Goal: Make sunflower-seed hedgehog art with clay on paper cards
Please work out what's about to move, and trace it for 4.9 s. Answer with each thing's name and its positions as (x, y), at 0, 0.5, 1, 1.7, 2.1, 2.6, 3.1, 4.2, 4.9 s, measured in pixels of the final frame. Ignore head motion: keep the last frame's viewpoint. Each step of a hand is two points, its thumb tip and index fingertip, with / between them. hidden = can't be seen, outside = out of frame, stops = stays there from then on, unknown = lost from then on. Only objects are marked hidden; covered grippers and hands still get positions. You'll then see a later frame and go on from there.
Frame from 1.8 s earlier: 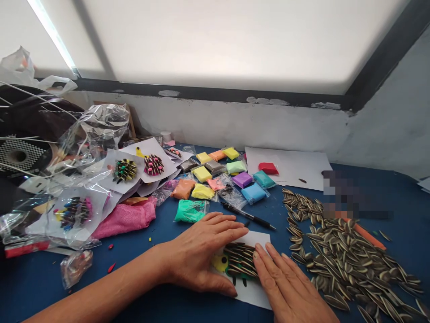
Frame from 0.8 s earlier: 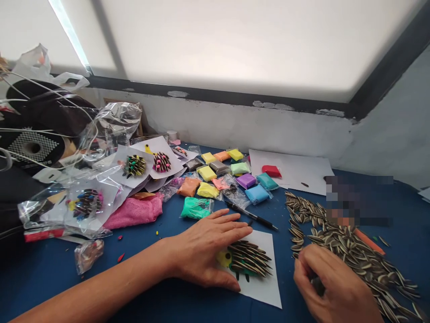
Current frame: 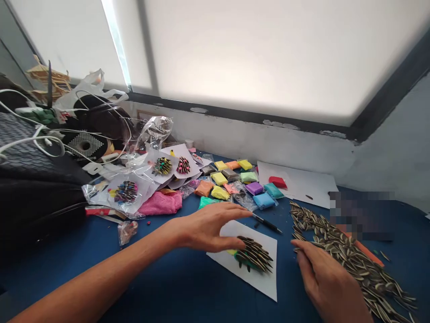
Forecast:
left hand: (244, 248)/(253, 217) (211, 205)/(217, 196) (215, 208)/(214, 204) (215, 203)/(216, 200) (212, 206)/(227, 198) (227, 218)/(232, 216) (227, 226)/(230, 228) (225, 225)/(226, 229) (219, 204)/(223, 196)
right hand: (300, 252)/(290, 243) (291, 257)/(284, 245) (290, 258)/(281, 255) (289, 257)/(280, 257) (284, 236)/(275, 237) (260, 223)/(261, 217) stops

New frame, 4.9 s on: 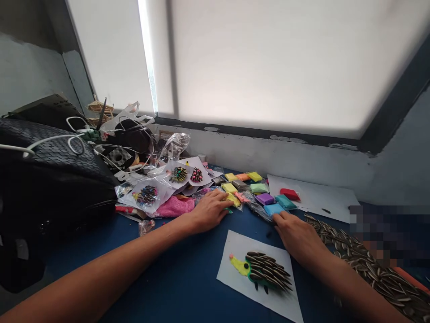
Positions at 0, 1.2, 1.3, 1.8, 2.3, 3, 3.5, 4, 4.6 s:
orange clay packet: hidden hidden hidden hidden hidden hidden hidden (236, 186) (245, 206)
yellow clay packet: (233, 200) (232, 200) (231, 199) (227, 191) (222, 187) (223, 198) (221, 195) stops
left hand: (229, 211)/(233, 204) (230, 198)/(230, 192) (230, 198)/(230, 192) (228, 190)/(227, 185) (224, 184)/(222, 179) (226, 194)/(226, 188) (227, 196)/(227, 189) (233, 184)/(241, 177) (265, 201)/(261, 209)
right hand: (273, 233)/(273, 226) (275, 226)/(275, 226) (276, 225)/(275, 226) (277, 225)/(274, 226) (277, 225)/(274, 227) (276, 224)/(274, 226) (276, 225)/(275, 226) (273, 215)/(269, 219) (257, 201)/(260, 213)

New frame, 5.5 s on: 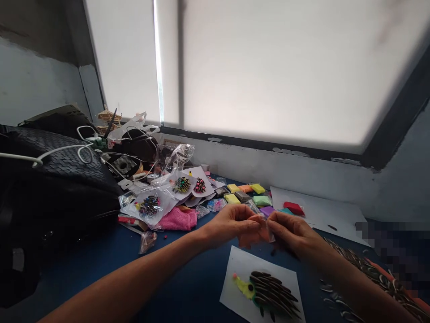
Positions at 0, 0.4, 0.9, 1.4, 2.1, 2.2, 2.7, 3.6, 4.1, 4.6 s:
orange clay packet: (254, 232) (254, 234) (251, 237) (251, 236) (246, 236) (247, 237) (240, 228) hidden hidden hidden
small bit of orange clay: hidden hidden hidden hidden hidden (260, 229) (264, 221) (254, 217) (263, 225) (269, 235)
left hand: (267, 225)/(261, 225) (269, 221)/(263, 230) (269, 226)/(265, 230) (268, 225)/(265, 230) (270, 235)/(260, 238) (267, 234)/(259, 233) (250, 216)/(252, 209) (261, 216)/(252, 228) (264, 220)/(262, 228) (273, 232)/(269, 244)
right hand: (264, 220)/(269, 236) (261, 230)/(269, 238) (263, 237)/(257, 231) (261, 231)/(257, 235) (257, 235)/(260, 244) (257, 232)/(260, 242) (262, 222)/(261, 227) (262, 222)/(269, 237) (274, 233)/(275, 248) (266, 235)/(271, 247)

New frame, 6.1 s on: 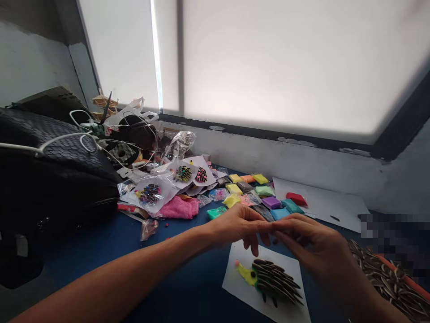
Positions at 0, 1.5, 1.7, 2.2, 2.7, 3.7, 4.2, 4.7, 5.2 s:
small bit of orange clay: (273, 226) (274, 228) (284, 223) (274, 228) (279, 239) (276, 265) (272, 259) (270, 261) (271, 264)
left hand: (286, 225)/(271, 243) (285, 230)/(273, 242) (275, 222)/(271, 226) (273, 213)/(270, 220) (278, 223)/(271, 225) (281, 234)/(260, 235) (272, 236)/(270, 241) (267, 234)/(269, 237) (268, 237)/(270, 239)
right hand: (271, 231)/(264, 231) (274, 232)/(273, 240) (282, 224)/(281, 228) (272, 233)/(271, 239) (281, 253)/(278, 254) (278, 260)/(282, 279) (275, 263)/(269, 267) (273, 264)/(265, 266) (272, 260)/(274, 272)

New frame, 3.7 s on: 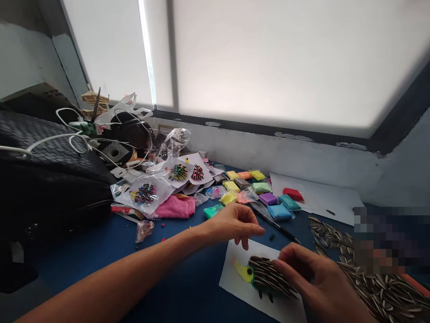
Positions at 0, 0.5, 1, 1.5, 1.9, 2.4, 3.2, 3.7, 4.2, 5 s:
left hand: (276, 233)/(256, 233) (268, 234)/(266, 239) (263, 232)/(265, 235) (264, 235)/(266, 237) (264, 237)/(266, 238) (263, 241)/(265, 241) (256, 256)/(268, 264) (251, 257)/(266, 269) (254, 257)/(264, 266) (255, 259)/(265, 268)
right hand: (273, 257)/(277, 275) (271, 261)/(265, 264) (269, 262)/(261, 263) (268, 258)/(269, 269) (268, 260)/(265, 267) (275, 264)/(269, 268) (279, 270)/(270, 274) (280, 269)/(270, 269) (280, 270)/(269, 268) (279, 273)/(268, 274)

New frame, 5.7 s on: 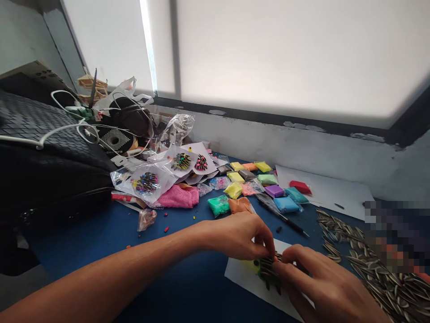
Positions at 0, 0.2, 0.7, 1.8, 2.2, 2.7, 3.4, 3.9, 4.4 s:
orange clay packet: (240, 205) (240, 205) (240, 205) (247, 206) (262, 205) (266, 208) (266, 214) (260, 213) (260, 221)
left hand: (264, 253)/(273, 263) (265, 252)/(270, 259) (284, 246)/(281, 242) (240, 213)/(251, 204) (253, 210)/(272, 197) (272, 218)/(278, 206) (278, 208)/(276, 208) (273, 203)/(266, 205) (282, 211)/(269, 217)
right hand: (291, 272)/(272, 270) (291, 265)/(283, 270) (285, 252)/(290, 257) (278, 217)/(276, 223) (276, 202)/(275, 210) (273, 207)/(274, 215) (272, 211)/(273, 219) (270, 215)/(263, 216) (271, 217)/(264, 217)

